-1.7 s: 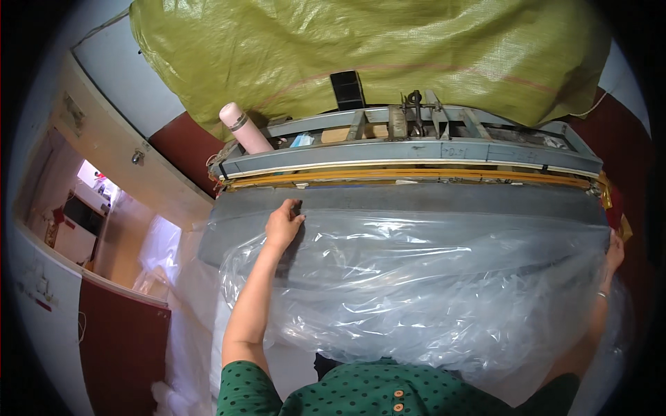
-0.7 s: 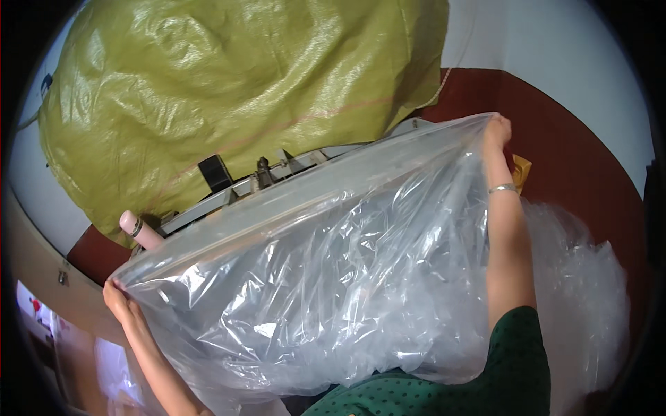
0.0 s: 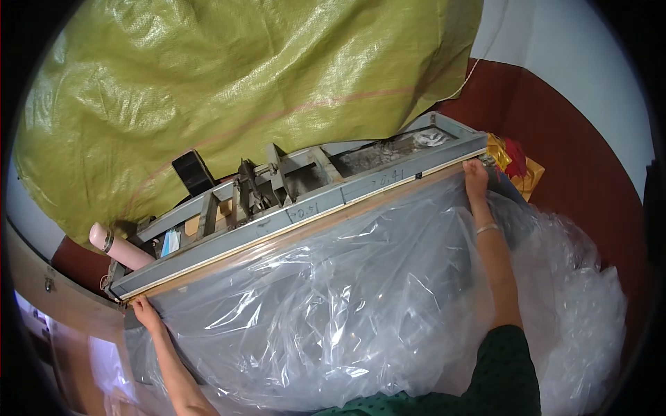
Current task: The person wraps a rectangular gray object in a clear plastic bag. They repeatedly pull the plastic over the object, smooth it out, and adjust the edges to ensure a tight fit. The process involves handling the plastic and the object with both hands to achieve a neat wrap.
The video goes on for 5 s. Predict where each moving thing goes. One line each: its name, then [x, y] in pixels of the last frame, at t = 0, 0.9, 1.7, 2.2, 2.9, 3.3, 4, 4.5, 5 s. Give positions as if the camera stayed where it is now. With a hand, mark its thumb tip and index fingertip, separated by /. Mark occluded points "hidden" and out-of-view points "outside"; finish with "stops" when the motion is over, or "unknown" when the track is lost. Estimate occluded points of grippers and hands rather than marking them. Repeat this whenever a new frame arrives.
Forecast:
clear plastic bag: [333, 302] [306, 324] [293, 349] [358, 335] [327, 358] [331, 342] [329, 344] [328, 338] [355, 342]
left hand: [141, 295]/[145, 302] [145, 301]/[144, 301] [152, 368]/[134, 357] outside/[277, 401] [110, 398]/[107, 368] outside [208, 379]/[197, 363] [161, 310]/[160, 310] [196, 319]/[194, 320]
right hand: [464, 162]/[467, 164] [473, 135]/[476, 131] [266, 283]/[273, 280] [521, 207]/[524, 205] [506, 199]/[510, 202] [508, 201]/[511, 206] [521, 212]/[526, 218] [523, 211]/[530, 218] [555, 249]/[557, 254]

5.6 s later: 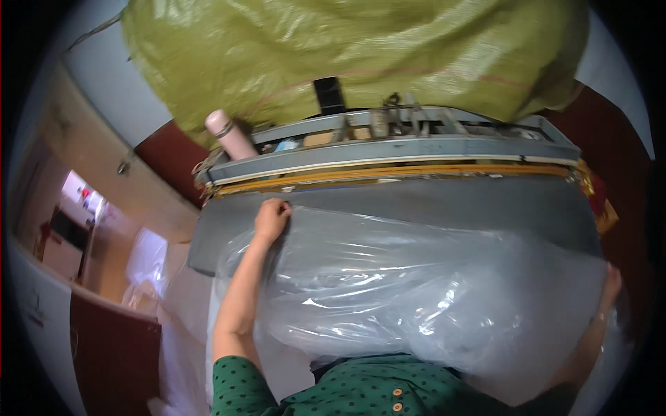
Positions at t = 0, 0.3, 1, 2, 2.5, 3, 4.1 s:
clear plastic bag: [427, 291] [436, 262] [442, 216] [436, 223] [439, 216] [398, 253] [571, 405]
left hand: [289, 211]/[286, 210] [227, 183]/[231, 185] [161, 181]/[165, 179] [218, 192]/[219, 198] [208, 201]/[206, 203] [204, 213]/[200, 213] [464, 337]/[475, 328]
right hand: [612, 265]/[612, 267] [600, 208]/[600, 216] [604, 139]/[600, 140] [555, 172]/[555, 176] [561, 172]/[563, 173] [541, 239]/[545, 234] unknown

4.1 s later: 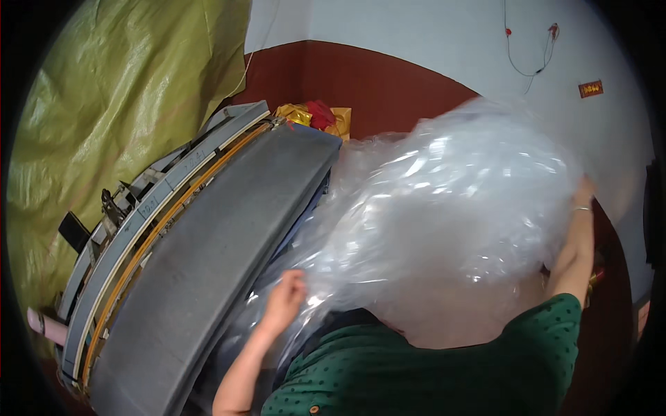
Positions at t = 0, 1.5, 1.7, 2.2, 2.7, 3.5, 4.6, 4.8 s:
clear plastic bag: [447, 213] [378, 185] stops
long clear plastic film strip: hidden outside outside outside outside [286, 323] [218, 309] [225, 311]
left hand: [302, 290]/[300, 277] outside outside outside [230, 415]/[225, 415] [236, 402]/[233, 400] outside unknown
right hand: [575, 171]/[577, 166] [225, 220]/[221, 215] [200, 268]/[193, 264] [218, 413]/[201, 413] [244, 405]/[244, 396] [394, 117]/[394, 113] [276, 148]/[278, 134] [296, 157]/[299, 144]

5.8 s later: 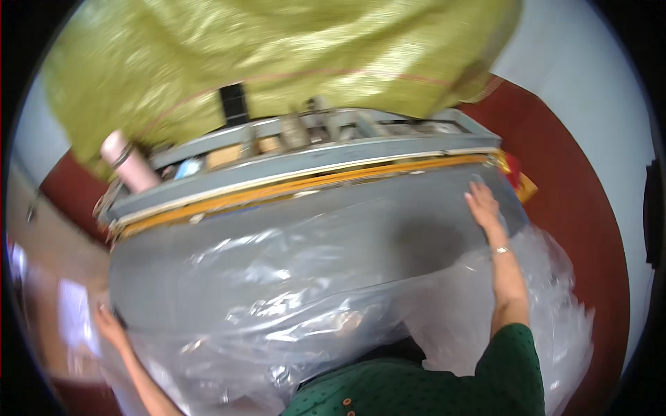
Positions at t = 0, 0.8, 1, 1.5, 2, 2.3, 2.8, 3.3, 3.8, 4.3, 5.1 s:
long clear plastic film strip: [302, 276] [252, 287] [252, 287] [252, 287] hidden hidden hidden hidden hidden hidden hidden
large clear plastic sheet: hidden outside outside outside [240, 372] [389, 291] [380, 273] [381, 267] [369, 292] [264, 340] [293, 316]
left hand: [104, 309]/[97, 306] outside outside [126, 389]/[130, 386] [36, 267]/[41, 263] [202, 217]/[203, 229] [226, 248]/[224, 254] [224, 251]/[223, 259] [225, 321]/[219, 312] [71, 344]/[71, 344] [170, 291]/[163, 278]
right hand: [469, 196]/[476, 183] [445, 147]/[447, 133] [437, 152]/[437, 142] [203, 398]/[159, 356] [453, 256]/[455, 252] [556, 179]/[555, 176] [493, 208]/[499, 208] [479, 185]/[487, 187] [479, 181]/[483, 181] [489, 179]/[491, 179] [516, 198]/[519, 197]

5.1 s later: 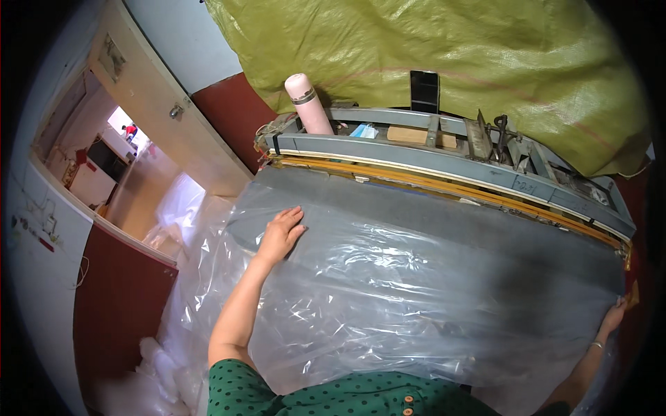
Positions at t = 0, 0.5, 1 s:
large clear plastic sheet: [395, 302] [399, 308] [449, 292]
left hand: [300, 229]/[299, 214] [306, 205]/[300, 202] [270, 177]/[270, 181]
right hand: [619, 297]/[621, 297] [628, 324]/[629, 322] [615, 258]/[615, 261]

